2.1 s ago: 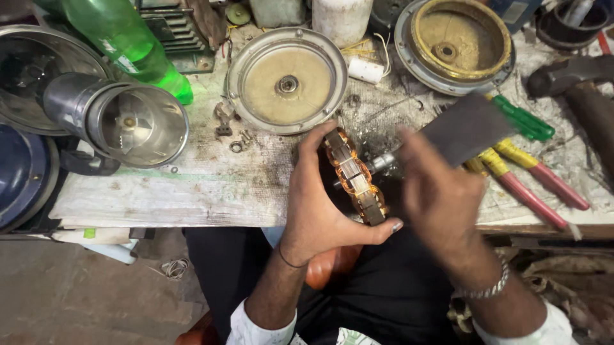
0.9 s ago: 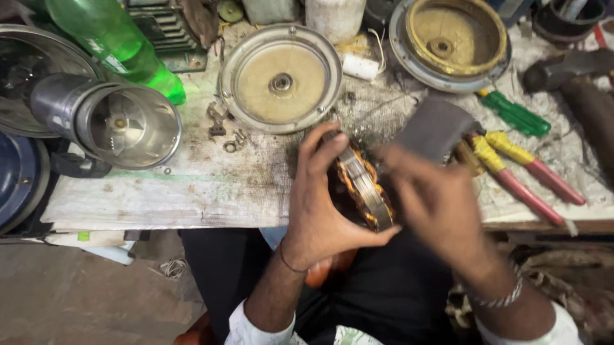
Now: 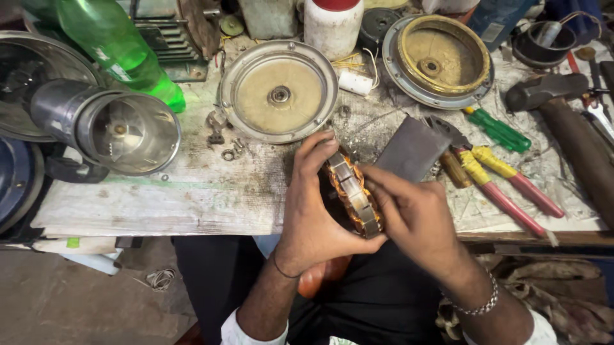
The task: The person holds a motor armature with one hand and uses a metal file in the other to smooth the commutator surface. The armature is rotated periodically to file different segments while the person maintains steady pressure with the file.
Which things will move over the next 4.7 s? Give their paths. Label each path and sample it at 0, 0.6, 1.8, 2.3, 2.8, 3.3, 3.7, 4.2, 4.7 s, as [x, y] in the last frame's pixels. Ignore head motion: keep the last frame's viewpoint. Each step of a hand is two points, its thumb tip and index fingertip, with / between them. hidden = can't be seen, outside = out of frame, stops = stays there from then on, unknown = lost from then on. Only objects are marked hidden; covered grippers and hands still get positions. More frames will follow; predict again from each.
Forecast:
copper-wound motor armature with shaft: [353, 192] [350, 188] [345, 185] [343, 173] [334, 180] [333, 176] [341, 186] stops
folded grey sandpaper sheet: [410, 153] [467, 127] [457, 126] [425, 125] [428, 127] [413, 124] [418, 143] [417, 141] [403, 144]
left hand: [384, 228]/[331, 143] [381, 226]/[328, 139] [378, 223]/[320, 130] [373, 219]/[337, 142] [371, 219]/[315, 131] [367, 219]/[312, 127] [374, 224]/[318, 136] [379, 223]/[326, 133] [379, 225]/[322, 135]
right hand: [380, 186]/[367, 162] [415, 154]/[410, 137] [408, 148]/[401, 134] [386, 149]/[376, 132] [387, 155]/[375, 138] [374, 159]/[361, 145] [388, 154]/[378, 139] [377, 169]/[365, 151] [370, 179]/[357, 158]

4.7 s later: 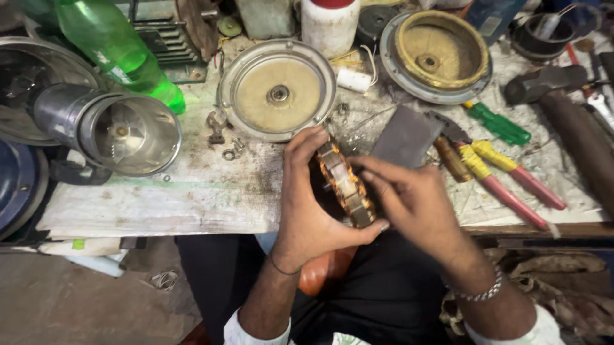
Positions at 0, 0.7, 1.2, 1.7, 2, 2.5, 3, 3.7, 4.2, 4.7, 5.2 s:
copper-wound motor armature with shaft: [343, 182] [354, 180] [351, 181] [353, 184] [344, 176] [352, 182] [355, 184] [359, 193] [359, 194] [368, 196] [362, 197]
folded grey sandpaper sheet: [404, 141] [420, 141] [425, 142] [422, 142] [408, 135] [419, 143] [413, 146] [455, 143] [451, 146] [459, 145] [460, 144]
left hand: [382, 223]/[323, 134] [384, 224]/[329, 130] [390, 224]/[321, 130] [392, 225]/[320, 130] [387, 219]/[320, 128] [390, 221]/[324, 133] [392, 224]/[325, 132] [406, 238]/[333, 136] [396, 239]/[327, 142] [403, 239]/[335, 144] [397, 241]/[329, 145]
right hand: [372, 177]/[358, 156] [378, 169]/[367, 146] [385, 179]/[369, 149] [377, 178]/[365, 155] [381, 176]/[369, 153] [382, 176]/[371, 153] [375, 186]/[359, 162] [394, 182]/[380, 163] [397, 185]/[381, 158] [407, 169]/[398, 145] [411, 169]/[401, 145]

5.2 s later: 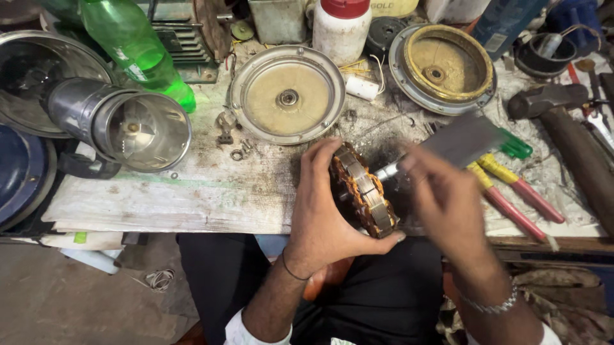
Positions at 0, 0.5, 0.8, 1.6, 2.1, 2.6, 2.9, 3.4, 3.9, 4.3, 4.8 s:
copper-wound motor armature with shaft: [364, 189] [365, 186] [363, 188] [362, 185] [366, 185] [360, 185] [370, 187] [359, 184] [359, 185] [362, 175] [350, 190]
folded grey sandpaper sheet: [459, 143] [473, 138] [447, 146] [440, 148] [450, 145] [455, 142] [444, 143] [424, 148] [424, 148] [437, 134] [423, 154]
left hand: [395, 233]/[334, 137] [396, 231]/[337, 135] [394, 230]/[336, 135] [394, 227]/[335, 132] [391, 234]/[351, 140] [387, 228]/[340, 136] [389, 233]/[347, 139] [381, 231]/[357, 155] [382, 230]/[352, 152] [376, 225]/[349, 136] [377, 239]/[340, 141]
right hand: [411, 166]/[402, 142] [394, 181]/[381, 160] [402, 169]/[391, 151] [403, 173]/[394, 152] [403, 167]/[395, 143] [410, 168]/[398, 138] [389, 177]/[380, 153] [381, 179]/[370, 155] [384, 174]/[372, 151] [392, 165]/[384, 145] [407, 167]/[400, 140]

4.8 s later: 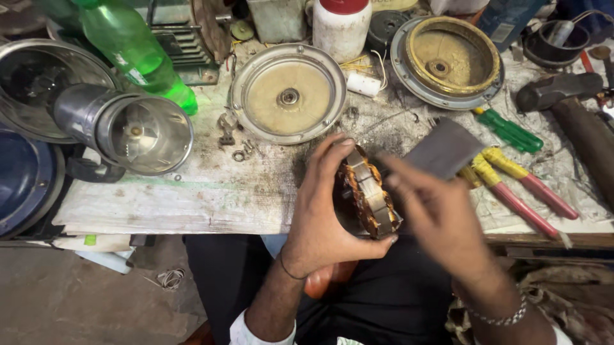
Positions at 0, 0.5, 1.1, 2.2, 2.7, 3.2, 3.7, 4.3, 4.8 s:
copper-wound motor armature with shaft: [368, 190] [371, 183] [373, 185] [375, 192] [366, 185] [368, 189] [370, 184] [378, 179] [377, 180]
folded grey sandpaper sheet: [441, 151] [498, 130] [491, 135] [509, 136] [448, 139] [428, 147] [431, 142] [473, 125] [472, 128]
left hand: [396, 240]/[358, 141] [394, 231]/[346, 133] [397, 232]/[350, 133] [400, 242]/[352, 138] [395, 232]/[346, 132] [395, 236]/[350, 138] [393, 229]/[363, 149] [395, 225]/[376, 152] [397, 232]/[370, 150]
right hand: [425, 165]/[417, 137] [433, 156]/[433, 128] [431, 156]/[427, 133] [443, 163]/[441, 134] [407, 174]/[397, 151] [391, 185]/[378, 160] [393, 184]/[380, 162] [414, 155]/[407, 136] [415, 163]/[409, 144]

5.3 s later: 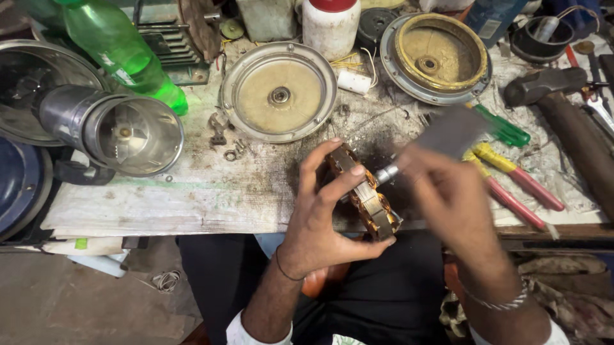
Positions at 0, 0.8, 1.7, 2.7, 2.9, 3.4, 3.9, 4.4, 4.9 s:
copper-wound motor armature with shaft: [364, 192] [358, 190] [367, 185] [359, 187] [355, 185] [359, 184] [349, 186] [352, 193] [356, 192]
folded grey sandpaper sheet: [447, 136] [426, 141] [476, 132] [428, 144] [417, 153] [437, 145] [457, 136] [453, 148] [440, 145]
left hand: [384, 243]/[357, 171] [383, 238]/[341, 148] [390, 225]/[342, 134] [386, 232]/[330, 133] [382, 231]/[328, 134] [382, 226]/[337, 137] [374, 226]/[324, 141] [385, 242]/[330, 146] [386, 239]/[336, 142]
right hand: [400, 168]/[389, 152] [385, 183]/[373, 164] [395, 178]/[384, 158] [384, 176]/[371, 157] [382, 182]/[366, 160] [395, 163]/[386, 143] [404, 160]/[397, 130] [393, 171]/[390, 140] [397, 172]/[386, 143]

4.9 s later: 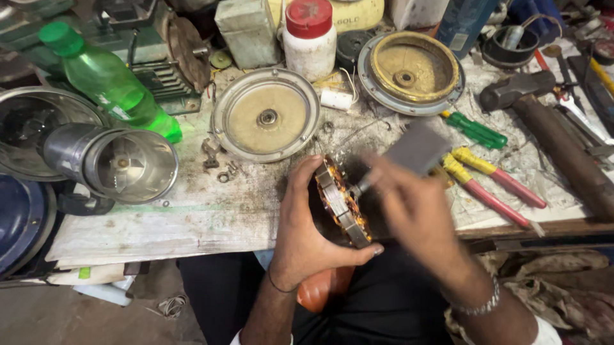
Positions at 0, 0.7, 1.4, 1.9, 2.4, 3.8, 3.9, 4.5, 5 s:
folded grey sandpaper sheet: [414, 152] [413, 158] [438, 148] [411, 159] [391, 162] [397, 153] [445, 141] [438, 143] [440, 144]
left hand: [374, 247]/[317, 157] [378, 248]/[321, 159] [380, 247]/[320, 158] [379, 245]/[321, 158] [368, 238]/[309, 153] [371, 239]/[308, 153] [372, 238]/[310, 153] [380, 241]/[318, 158] [378, 245]/[339, 181]
right hand: [378, 181]/[365, 154] [378, 187]/[363, 160] [394, 173]/[389, 150] [376, 192]/[363, 165] [363, 191]/[351, 168] [364, 187]/[352, 163] [400, 179]/[398, 159] [392, 168]/[384, 147] [393, 175]/[387, 157]

